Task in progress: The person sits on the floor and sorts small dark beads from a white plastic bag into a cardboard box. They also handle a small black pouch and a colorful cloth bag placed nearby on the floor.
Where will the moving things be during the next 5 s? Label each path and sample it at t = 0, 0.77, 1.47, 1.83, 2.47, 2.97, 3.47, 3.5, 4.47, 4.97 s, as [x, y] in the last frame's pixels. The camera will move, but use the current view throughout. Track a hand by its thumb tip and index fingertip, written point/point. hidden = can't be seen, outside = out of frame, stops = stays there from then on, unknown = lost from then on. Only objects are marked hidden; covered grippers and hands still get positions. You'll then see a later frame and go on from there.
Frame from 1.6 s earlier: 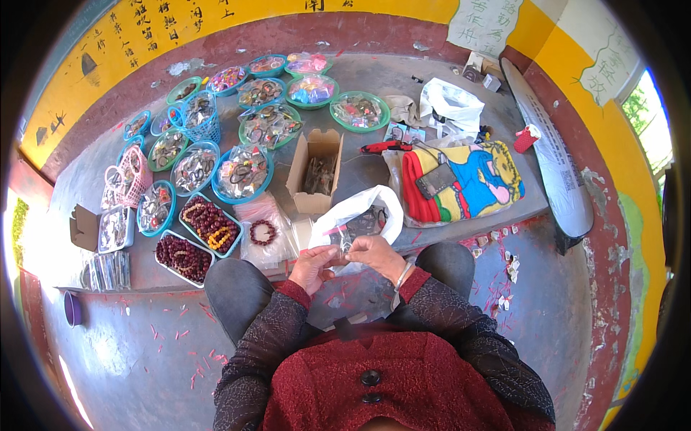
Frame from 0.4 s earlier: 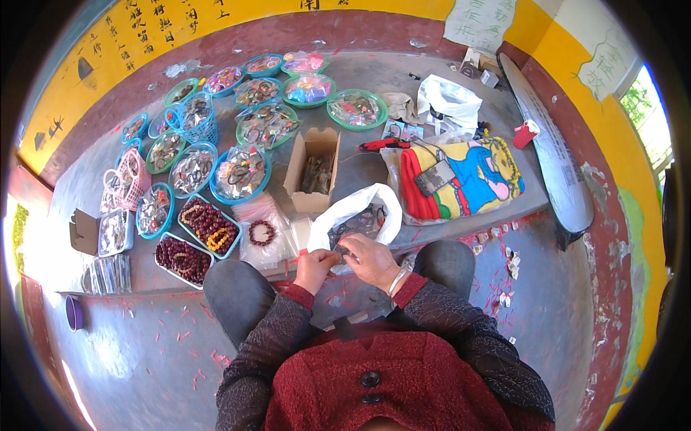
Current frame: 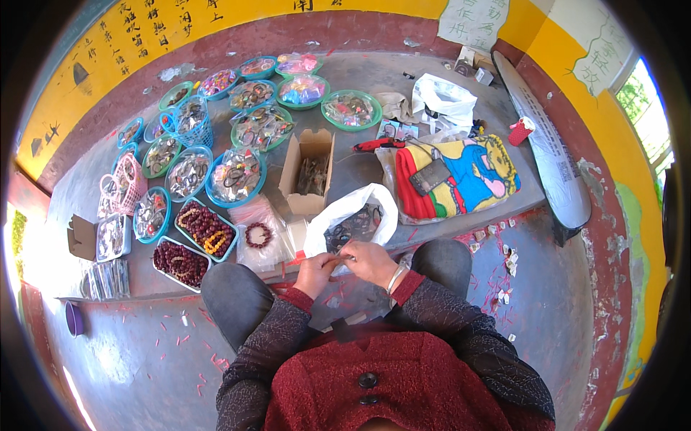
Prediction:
small clear plastic sleeve: [336, 259] [337, 263] [335, 262] [336, 260] [326, 263] [318, 263] [301, 246] stops
left hand: [337, 261]/[340, 259] [340, 274]/[342, 263] [339, 273]/[341, 265] [337, 267]/[338, 259] [336, 264]/[334, 255] [323, 256]/[330, 254] [296, 244]/[305, 240] stops
right hand: [346, 259]/[346, 256] [344, 266]/[346, 267] [343, 266]/[346, 264] [345, 261]/[342, 257] [342, 267]/[334, 254] [341, 273]/[325, 256] [360, 226]/[355, 221] [360, 228]/[355, 224] [365, 230]/[365, 230] [358, 215]/[359, 217]

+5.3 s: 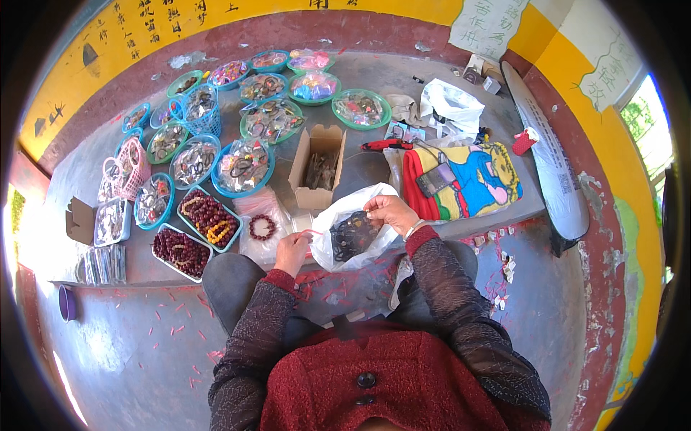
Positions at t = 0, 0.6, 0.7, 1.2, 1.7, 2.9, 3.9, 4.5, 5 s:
small clear plastic sleeve: [310, 240] [328, 246] [331, 247] [335, 254] [339, 263] [338, 255] [335, 257] [337, 262] [337, 263]
black hair tie with amber bead: [367, 221] [362, 226] [357, 229] [348, 234] [342, 250] [340, 249] hidden hidden hidden
left hand: [304, 238]/[308, 239] [320, 245]/[331, 244] [325, 247]/[337, 245] [326, 247]/[339, 245] [332, 258]/[344, 259] [324, 247]/[335, 247] [328, 252]/[337, 251] [335, 257]/[342, 257] [343, 272]/[347, 266]
right hand: [369, 215]/[366, 211] [371, 219]/[366, 216] [369, 223]/[364, 221] [359, 228]/[351, 223] [347, 250]/[338, 243] [346, 251]/[342, 244] [343, 250]/[346, 251] [345, 256]/[347, 256] [346, 265]/[349, 263]

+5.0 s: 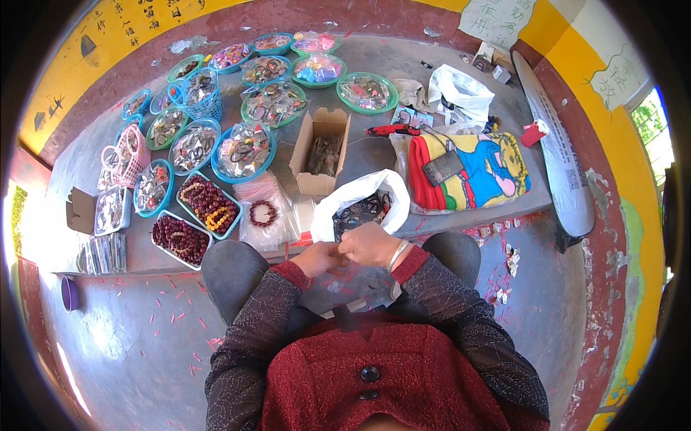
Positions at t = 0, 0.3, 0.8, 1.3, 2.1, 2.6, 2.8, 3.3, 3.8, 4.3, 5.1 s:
small clear plastic sleeve: [339, 252] [336, 236] [337, 236] [337, 238] [339, 238] [352, 209] [343, 215] [338, 222] [339, 219] [336, 220] [343, 221]
black hair tie with amber bead: hidden [342, 216] [337, 216] [336, 235] [340, 240] [351, 208] [342, 214] [336, 221] [337, 218] [333, 219] [341, 221]
left hand: [345, 262]/[349, 256] [335, 239]/[341, 235] [338, 238]/[343, 231] [343, 245]/[346, 238] [344, 247]/[348, 236] [326, 228]/[330, 219] [330, 228]/[334, 220] [335, 233]/[339, 225] [324, 225]/[328, 220] [322, 223]/[327, 215] [327, 226]/[330, 221]
right hand: [347, 254]/[351, 253] [350, 222]/[347, 205] [346, 228]/[347, 226] [347, 237]/[346, 232] [346, 247]/[337, 230] [350, 213]/[348, 213] [342, 221]/[338, 220] [339, 231]/[335, 231] [343, 225]/[337, 223] [350, 215]/[344, 221] [361, 205]/[356, 208]

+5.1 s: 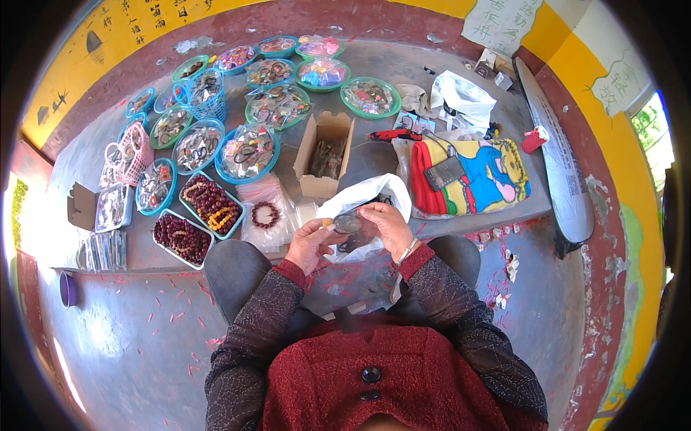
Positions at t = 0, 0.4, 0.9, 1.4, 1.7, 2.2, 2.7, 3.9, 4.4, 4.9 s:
small clear plastic sleeve: [345, 223] [355, 228] [350, 228] [348, 231] [347, 228] [345, 238] [353, 251] [347, 225] stops
left hand: [329, 228]/[333, 223] [339, 241]/[343, 233] [339, 240]/[346, 240] [338, 239]/[344, 238] [338, 237]/[346, 237] [340, 240]/[348, 239] [350, 247]/[357, 242] [334, 231]/[341, 225] [337, 231]/[344, 227] [331, 230]/[339, 226]
right hand: [363, 208]/[358, 211] [361, 208]/[361, 209] [364, 210]/[360, 207] [351, 234]/[354, 228] [351, 234]/[352, 223] [352, 247]/[350, 245] [359, 262]/[359, 262] [351, 233]/[347, 223] [349, 233]/[348, 228] [344, 234]/[343, 228]

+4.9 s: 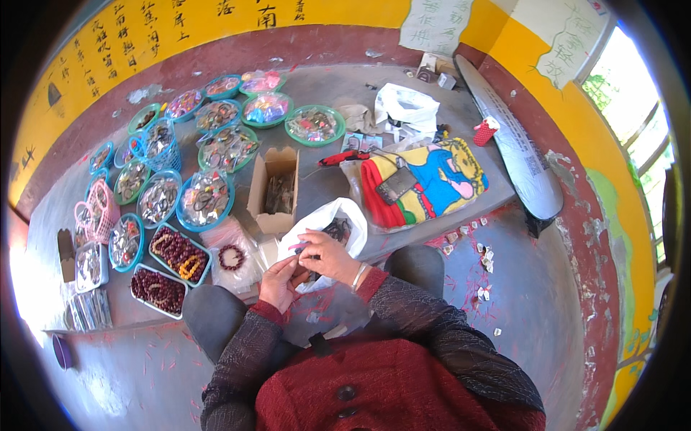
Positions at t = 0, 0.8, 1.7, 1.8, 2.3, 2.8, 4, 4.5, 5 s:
small clear plastic sleeve: [301, 256] [304, 269] [306, 267] [306, 268] [309, 270] [309, 271] [311, 280] stops
thin pink peel-off strip: [298, 247] [302, 255] [298, 255] [299, 255] [301, 258] [301, 258] hidden [315, 265] [351, 243]
left hand: [291, 263]/[299, 258] [294, 272]/[304, 268] [294, 270]/[304, 265] [295, 270]/[305, 264] [294, 269]/[298, 264] [293, 269]/[298, 262] [309, 279]/[311, 273] [307, 275]/[313, 270] [299, 273]/[308, 268]
right hand: [303, 264]/[301, 259] [307, 275]/[306, 269] [311, 261]/[307, 259] [312, 260]/[307, 258] [312, 261]/[306, 261] [314, 260]/[308, 259] [313, 276]/[316, 275] [319, 258]/[320, 258] [362, 232]/[359, 232]

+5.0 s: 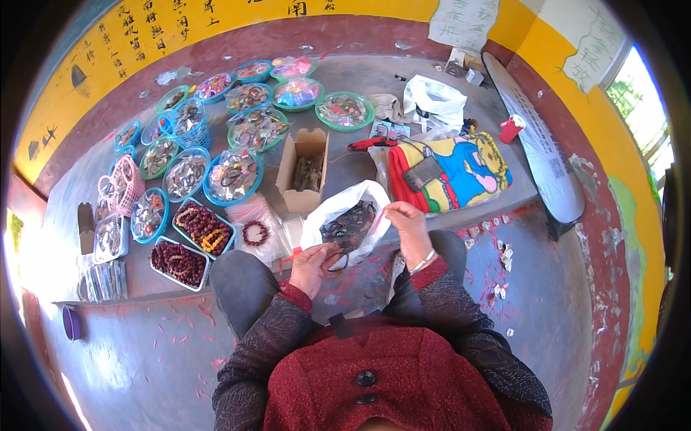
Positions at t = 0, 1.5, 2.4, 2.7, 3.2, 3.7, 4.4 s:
small clear plastic sleeve: [336, 259] [334, 259] [343, 267] stops
right hand: [388, 212]/[385, 212] [370, 241]/[366, 231] [349, 253]/[348, 252] [350, 253]/[341, 245] [354, 256]/[344, 255] [352, 256]/[342, 256] [346, 254]/[348, 253]

